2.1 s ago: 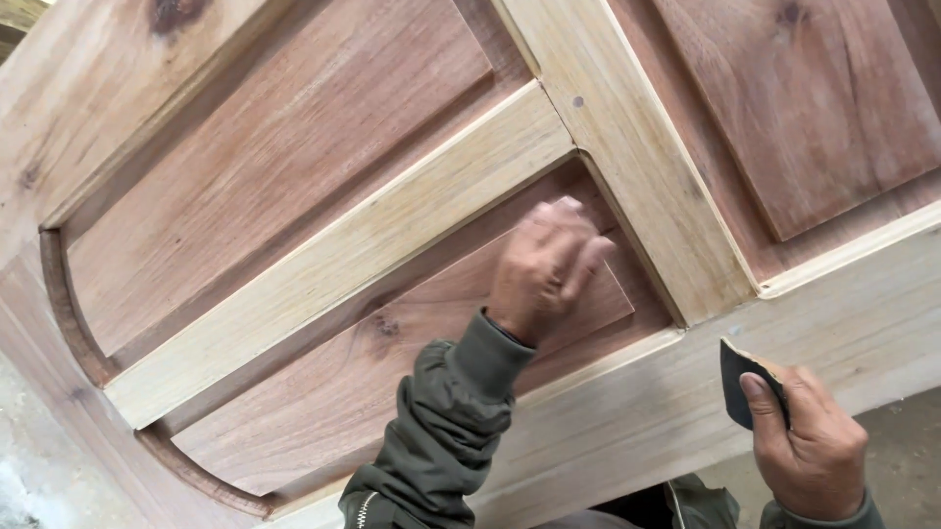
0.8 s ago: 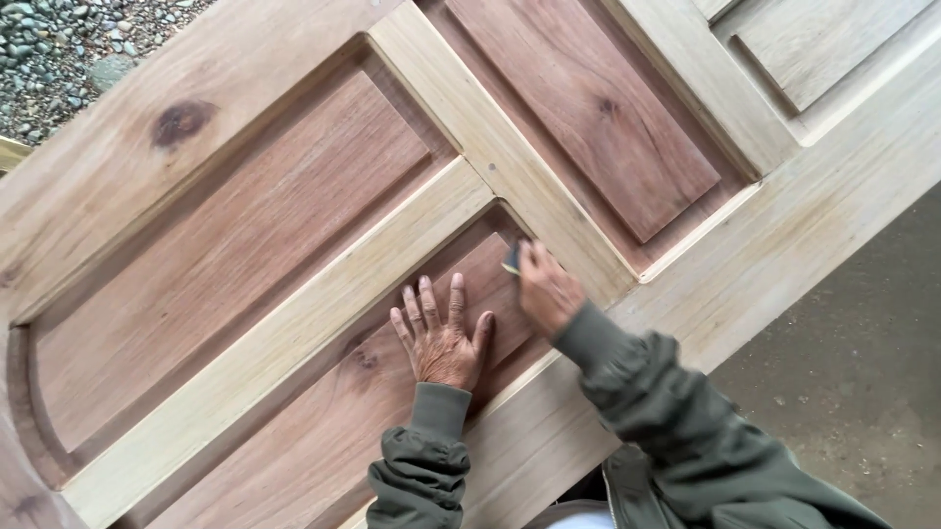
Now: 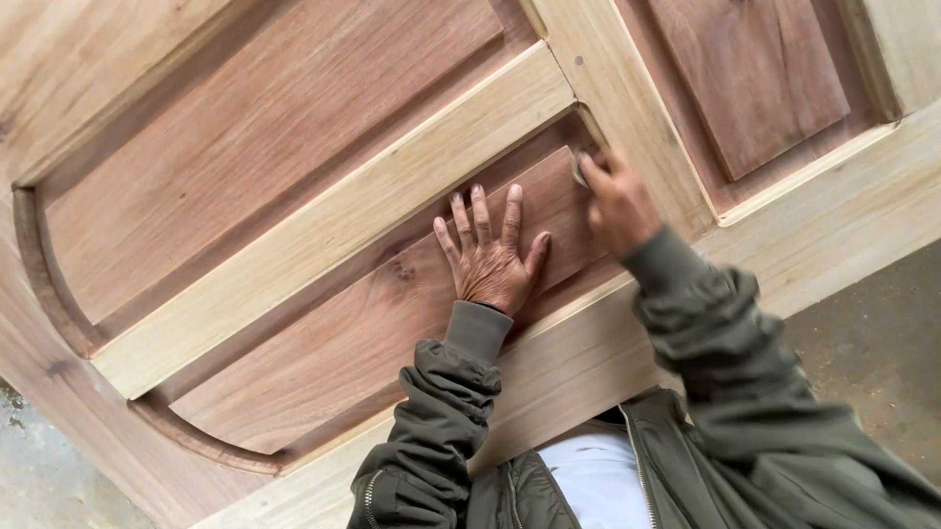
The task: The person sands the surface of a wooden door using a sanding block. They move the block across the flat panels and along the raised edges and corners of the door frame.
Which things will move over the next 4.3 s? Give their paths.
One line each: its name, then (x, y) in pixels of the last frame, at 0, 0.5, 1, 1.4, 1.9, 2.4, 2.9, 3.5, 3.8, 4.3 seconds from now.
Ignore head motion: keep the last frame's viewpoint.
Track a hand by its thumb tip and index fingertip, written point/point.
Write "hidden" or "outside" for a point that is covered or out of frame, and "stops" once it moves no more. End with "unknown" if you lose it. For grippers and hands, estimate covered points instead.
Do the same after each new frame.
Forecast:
small black sandpaper block: (582, 170) (743, 267) (609, 225) (647, 249) (618, 240) (627, 237) (635, 234) (595, 211) (507, 159) (477, 281)
left hand: (546, 240)/(516, 190) (602, 257)/(582, 206) (614, 232)/(601, 226) (620, 255)/(627, 254) (616, 246)/(607, 242) (620, 230)/(619, 232) (622, 243)/(620, 244) (606, 194)/(590, 197) (512, 161)/(507, 145) (483, 261)/(477, 258)
right hand: (598, 187)/(577, 159) (735, 272)/(726, 246) (688, 302)/(700, 275) (698, 281)/(720, 254) (696, 280)/(718, 252) (696, 280)/(718, 252) (701, 284)/(722, 257) (701, 292)/(725, 263) (705, 293)/(727, 263) (634, 293)/(641, 234)

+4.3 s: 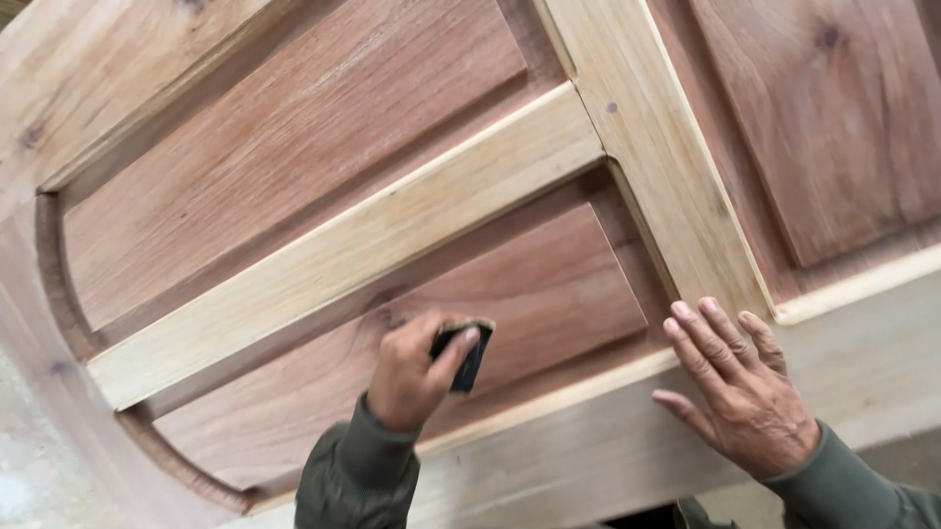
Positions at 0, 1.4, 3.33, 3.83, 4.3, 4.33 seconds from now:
small black sandpaper block: (463, 353) (457, 363) (480, 162) (130, 348) (111, 373) (113, 371)
left hand: (472, 331)/(468, 325) (452, 344)/(448, 339) (511, 200)/(516, 152) (175, 324)/(143, 306) (155, 355)/(120, 342) (161, 353)/(124, 341)
right hand: (655, 389)/(669, 323) (628, 218)/(609, 196) (645, 305)/(664, 232) unknown

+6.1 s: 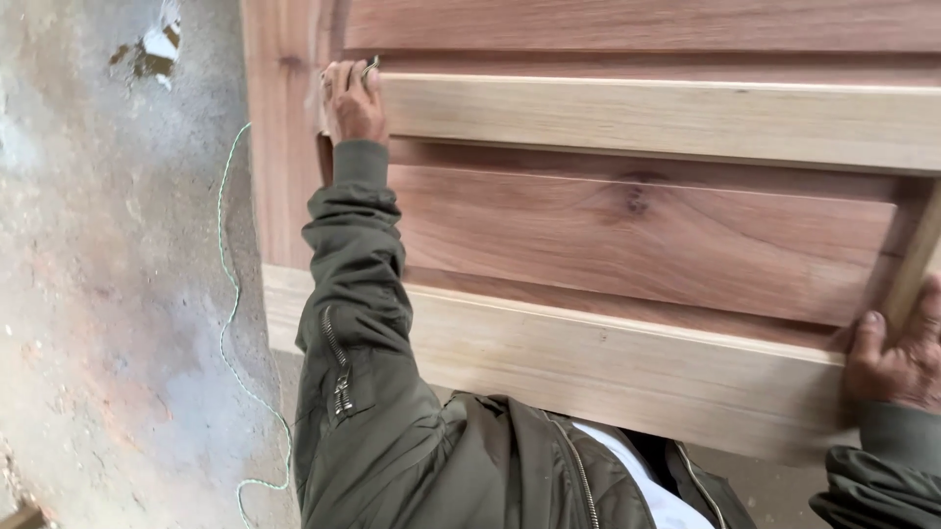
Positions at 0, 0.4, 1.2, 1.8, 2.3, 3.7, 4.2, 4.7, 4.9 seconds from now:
small black sandpaper block: (363, 72) (828, 103) (855, 175) (793, 183) (898, 189) (385, 144) (464, 148) (873, 171) outside
left hand: (376, 73)/(369, 65) (820, 113)/(839, 82) (815, 178)/(876, 160) (791, 188)/(795, 173) (881, 195)/(900, 179) (377, 132)/(376, 135) (471, 154)/(449, 134) (886, 187)/(859, 155) outside

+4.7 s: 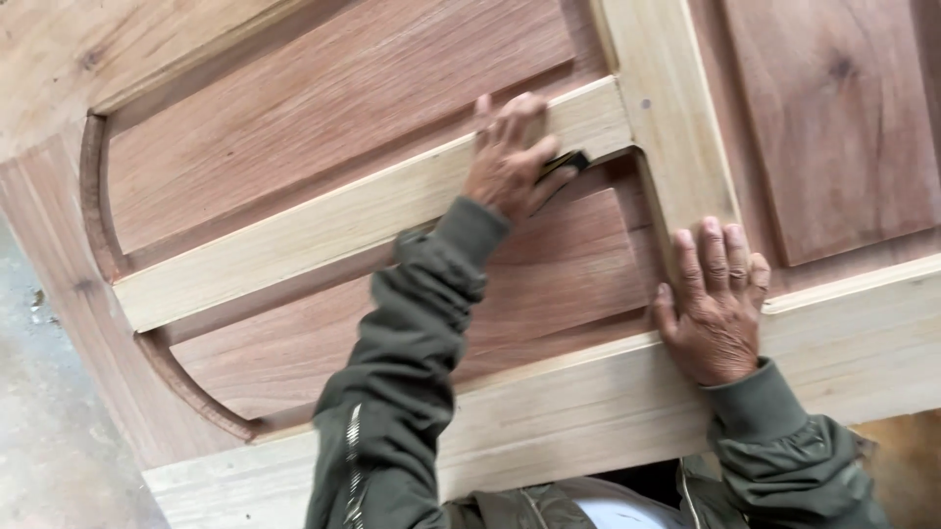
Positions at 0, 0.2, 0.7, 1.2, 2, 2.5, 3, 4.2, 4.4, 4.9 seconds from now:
small black sandpaper block: (565, 165) (628, 142) (629, 159) (680, 263) (625, 113) (621, 102) outside (741, 234) (746, 269) (725, 232)
left hand: (576, 174)/(551, 155) (639, 155)/(626, 132) (657, 151)/(623, 153) (701, 271)/(662, 256) (467, 278)/(411, 259) (467, 272)/(413, 254) (463, 278)/(410, 261) (459, 269)/(407, 256) (460, 269)/(410, 255) (461, 277)/(407, 260)
right hand: (662, 286)/(681, 232) (665, 304)/(690, 246) (696, 321)/(702, 268) (742, 344)/(740, 300) (639, 127)/(620, 102) (637, 120)/(612, 85) outside (694, 244)/(663, 210) (769, 301)/(749, 263) outside

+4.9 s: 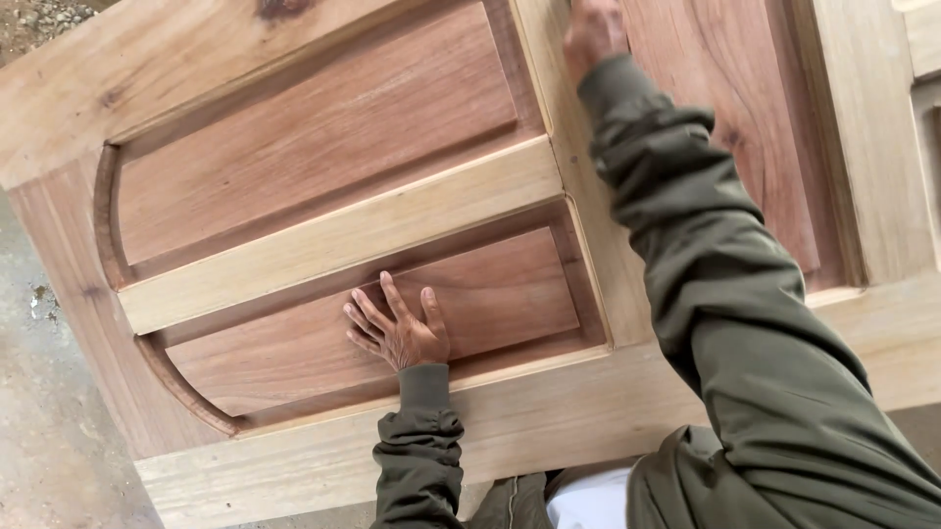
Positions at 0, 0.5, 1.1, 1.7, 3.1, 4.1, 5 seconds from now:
small black sandpaper block: (647, 264) (635, 234) (635, 214) (635, 192) (614, 82) (665, 61) hidden
right hand: (595, 33)/outside (647, 267)/(638, 231) unknown

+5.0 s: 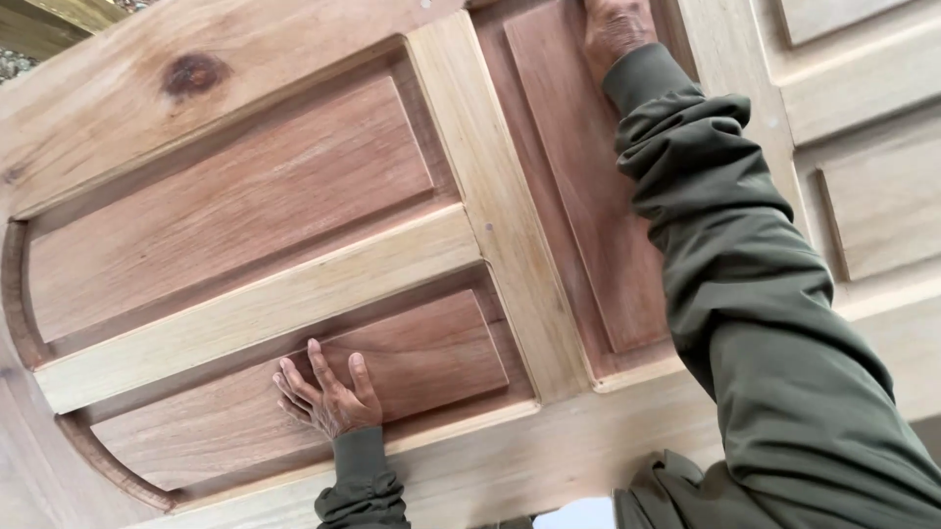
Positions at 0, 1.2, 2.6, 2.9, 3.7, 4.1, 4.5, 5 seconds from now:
small black sandpaper block: hidden (704, 307) (651, 337) (585, 271) (599, 372) (661, 356) (604, 376) (580, 309)

